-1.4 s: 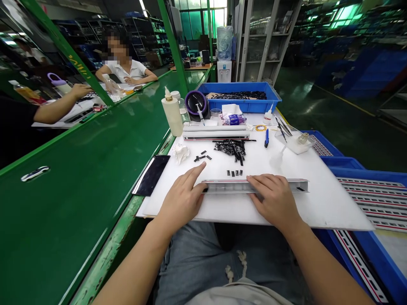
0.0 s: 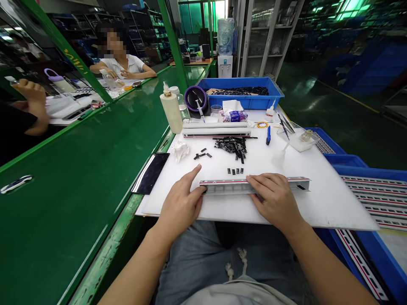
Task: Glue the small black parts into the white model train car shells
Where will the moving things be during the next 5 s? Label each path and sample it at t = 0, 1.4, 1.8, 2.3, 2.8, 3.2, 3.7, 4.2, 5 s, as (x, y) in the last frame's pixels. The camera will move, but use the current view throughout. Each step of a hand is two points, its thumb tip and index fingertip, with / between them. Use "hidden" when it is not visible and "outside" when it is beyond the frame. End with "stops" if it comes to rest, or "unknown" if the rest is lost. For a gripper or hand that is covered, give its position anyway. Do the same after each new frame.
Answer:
white train car shell with red stripe: (254, 186) (248, 185) (247, 185) (247, 186) (248, 189) (248, 189) (248, 188) (244, 186) (247, 187)
thin metal needle tool: hidden (329, 135) (311, 130) (269, 180) (206, 194) (205, 195) (205, 193) (346, 123) (318, 136)
left hand: (199, 195)/(206, 190) (206, 196)/(208, 187) (204, 195)/(205, 187) (204, 196)/(204, 192) (204, 197)/(205, 192) (204, 197)/(204, 194) (204, 196)/(205, 192) (205, 195)/(205, 190) (202, 195)/(198, 197)
right hand: (255, 190)/(246, 178) (328, 135)/(332, 132) (312, 124)/(313, 129) (288, 173)/(289, 174) (215, 193)/(210, 192) (212, 194)/(207, 191) (217, 194)/(211, 191) (356, 124)/(351, 126) (321, 139)/(323, 131)

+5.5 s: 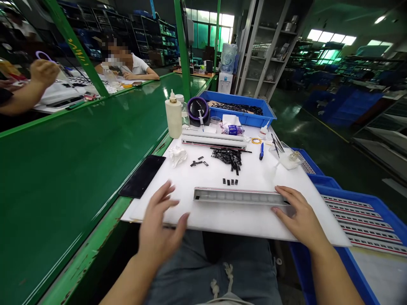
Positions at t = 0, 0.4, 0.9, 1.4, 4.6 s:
white train car shell with red stripe: (244, 197) (244, 194) (244, 193) (244, 193) (220, 194)
left hand: (181, 217)/(179, 208) (165, 262)/(160, 237) (165, 275)/(165, 250) (181, 259)/(169, 236) unknown
right hand: (275, 206)/(275, 188) (275, 205)/(275, 185) (275, 205)/(276, 185) (280, 204)/(280, 189) (243, 211)/(236, 217)

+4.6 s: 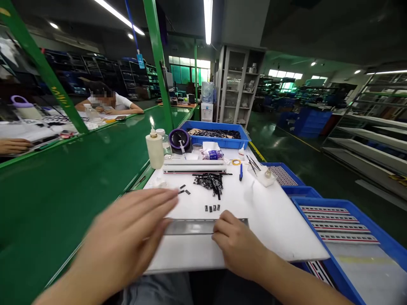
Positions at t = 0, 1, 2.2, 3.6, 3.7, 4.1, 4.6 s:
white train car shell with red stripe: (200, 226) (165, 239) (149, 256) (143, 247) stops
small translucent glue bottle with long nozzle: (249, 193) (249, 193) (249, 193) (240, 176) (236, 176) (236, 181) (228, 199)
small black rectangular part: (219, 207) (221, 207) (209, 215) (204, 214) stops
right hand: (223, 241)/(217, 249) (223, 208)/(221, 208) (213, 221)/(209, 226) (238, 185)/(236, 166) (238, 182)/(236, 172) (238, 178)/(234, 180) (220, 196)/(219, 205)

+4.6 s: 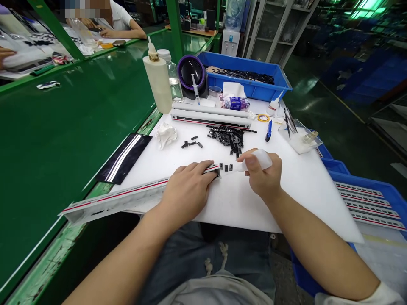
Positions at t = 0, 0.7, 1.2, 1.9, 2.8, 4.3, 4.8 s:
small translucent glue bottle with long nozzle: (256, 161) (250, 162) (250, 162) (252, 161) (269, 136) (254, 144) (254, 144)
thin metal needle tool: hidden hidden hidden hidden hidden (324, 155) (227, 176)
right hand: (246, 155)/(239, 166) (237, 158)/(235, 169) (236, 158)/(235, 170) (239, 157)/(239, 171) (267, 135)/(271, 128) (360, 146)/(353, 148) (237, 175)/(235, 178)

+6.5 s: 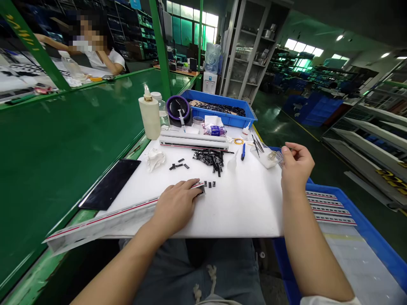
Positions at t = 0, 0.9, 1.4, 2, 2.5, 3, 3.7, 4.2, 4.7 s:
white train car shell with red stripe: (128, 219) (131, 214) (157, 212) (220, 202) (220, 202) (219, 201) (217, 199) (224, 195) (226, 194)
small translucent glue bottle with long nozzle: (233, 163) (233, 163) (233, 163) (233, 163) (233, 163) (233, 163) (233, 161) (220, 159) (221, 170)
small black rectangular part: hidden hidden hidden hidden (264, 204) (260, 200) (262, 198) (264, 197) (262, 193)
small black rectangular part: (214, 184) (214, 183) (268, 182) (275, 184) hidden hidden hidden hidden hidden
left hand: (196, 195)/(202, 193) (195, 192)/(202, 190) (211, 202)/(215, 197) (194, 223)/(208, 208) (172, 211)/(175, 189) (169, 214)/(175, 212) (175, 211)/(177, 211) (187, 206)/(179, 209) (188, 205)/(179, 207)
right hand: (283, 148)/(284, 143) (216, 186)/(213, 183) (271, 182)/(269, 182) (282, 185)/(280, 185) (181, 214)/(175, 216) (204, 217)/(192, 211) (230, 166)/(231, 161) (220, 162)/(217, 150) (220, 164)/(213, 173)

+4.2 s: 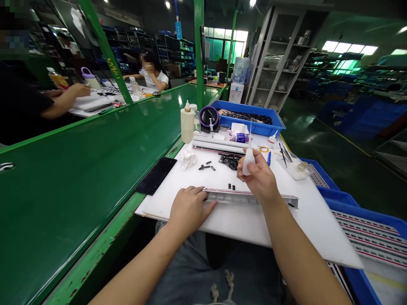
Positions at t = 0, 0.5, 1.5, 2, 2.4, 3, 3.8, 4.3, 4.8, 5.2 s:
small translucent glue bottle with long nozzle: (249, 162) (249, 172) (231, 191) (231, 190) (231, 190) (292, 172) (274, 173) stops
thin metal needle tool: hidden hidden hidden hidden hidden hidden hidden (301, 159) (348, 162) (222, 204)
right hand: (249, 164)/(247, 153) (249, 166)/(241, 173) (220, 187)/(219, 194) (220, 187)/(221, 197) (221, 187)/(223, 199) (296, 166)/(281, 165) (272, 176)/(271, 169) (308, 156)/(312, 158) (368, 161)/(364, 166) (231, 204)/(229, 203)

